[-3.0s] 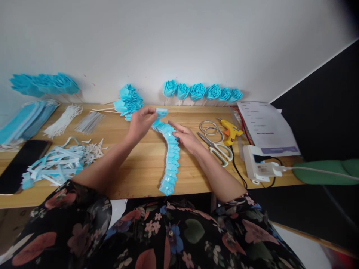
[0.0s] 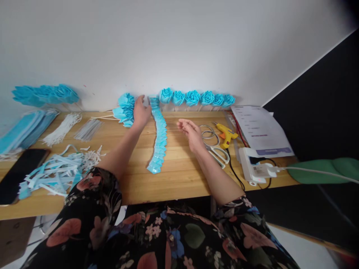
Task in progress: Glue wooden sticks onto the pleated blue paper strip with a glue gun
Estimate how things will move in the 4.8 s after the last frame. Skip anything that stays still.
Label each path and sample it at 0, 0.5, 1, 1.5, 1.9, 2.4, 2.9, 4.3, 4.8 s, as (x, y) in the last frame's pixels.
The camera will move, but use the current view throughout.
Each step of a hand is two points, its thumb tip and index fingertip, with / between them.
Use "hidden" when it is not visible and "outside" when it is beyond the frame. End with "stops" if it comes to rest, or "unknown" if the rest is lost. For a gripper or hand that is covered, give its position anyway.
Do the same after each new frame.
thin wooden stick: hidden (121, 158) (121, 158) (123, 157) (123, 153) (138, 165) (148, 172) (151, 173) (154, 174)
right hand: (182, 121)/(179, 121) (176, 123)/(173, 125) (169, 130)/(169, 134) (167, 173)/(166, 171) (161, 167)/(162, 170) (179, 166)/(181, 169) (174, 170)/(170, 167) (175, 163)/(172, 167) (178, 165)/(176, 168)

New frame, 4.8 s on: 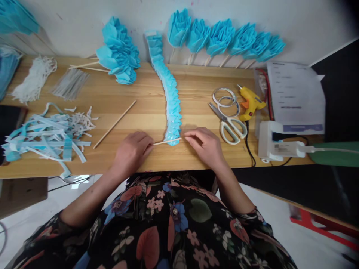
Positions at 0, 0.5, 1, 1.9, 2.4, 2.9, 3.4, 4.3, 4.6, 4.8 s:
thin wooden stick: (157, 143) (157, 142) (156, 142) (154, 134) (151, 136) (153, 136) (161, 137) (168, 131) stops
left hand: (156, 144)/(152, 147) (154, 142)/(152, 146) (151, 142)/(150, 145) (143, 135)/(146, 139) (143, 137)/(145, 140) (145, 137)/(146, 141) (153, 138)/(155, 139) (158, 132)/(162, 134) (157, 133)/(159, 134) (157, 132)/(158, 133)
right hand: (186, 136)/(183, 138) (178, 140)/(180, 140) (179, 137)/(180, 140) (184, 133)/(185, 139) (198, 132)/(191, 132) (186, 135)/(184, 138) (196, 139)/(189, 138) stops

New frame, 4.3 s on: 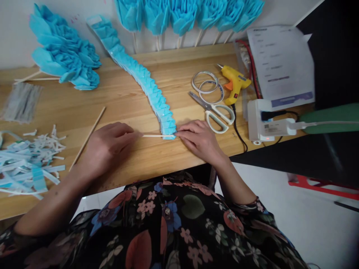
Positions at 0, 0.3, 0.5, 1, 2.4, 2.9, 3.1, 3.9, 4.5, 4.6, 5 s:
pleated blue paper strip: (148, 82) (147, 81) (146, 80) (146, 80) (144, 79) (138, 82) stops
thin wooden stick: (146, 136) (145, 136) (145, 136) (145, 137) (146, 135) (139, 139) stops
right hand: (181, 135)/(173, 136) (181, 135)/(173, 136) (181, 135)/(173, 136) (190, 133)/(181, 125) (178, 143)/(168, 140) (191, 122)/(183, 119) (183, 112)/(174, 110) (170, 93)/(163, 92) (168, 96)/(159, 96) (167, 97)/(159, 96) (172, 135)/(165, 134)

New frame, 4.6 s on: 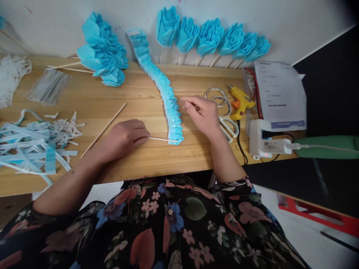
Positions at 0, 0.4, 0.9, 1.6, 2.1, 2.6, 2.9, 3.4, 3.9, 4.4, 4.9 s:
yellow glue gun: (242, 102) (242, 102) (242, 102) (241, 96) (218, 84) (204, 85) (229, 62) (247, 0) (218, 97) (226, 80) (251, 127)
right hand: (186, 103)/(178, 102) (183, 138)/(178, 136) (214, 131)/(207, 127) (243, 105)/(253, 93) (212, 105)/(213, 95) (208, 69)/(201, 89) (232, 54)/(213, 68) (254, 4)/(217, 29) (223, 91)/(212, 94) (231, 72)/(222, 77) (262, 124)/(246, 124)

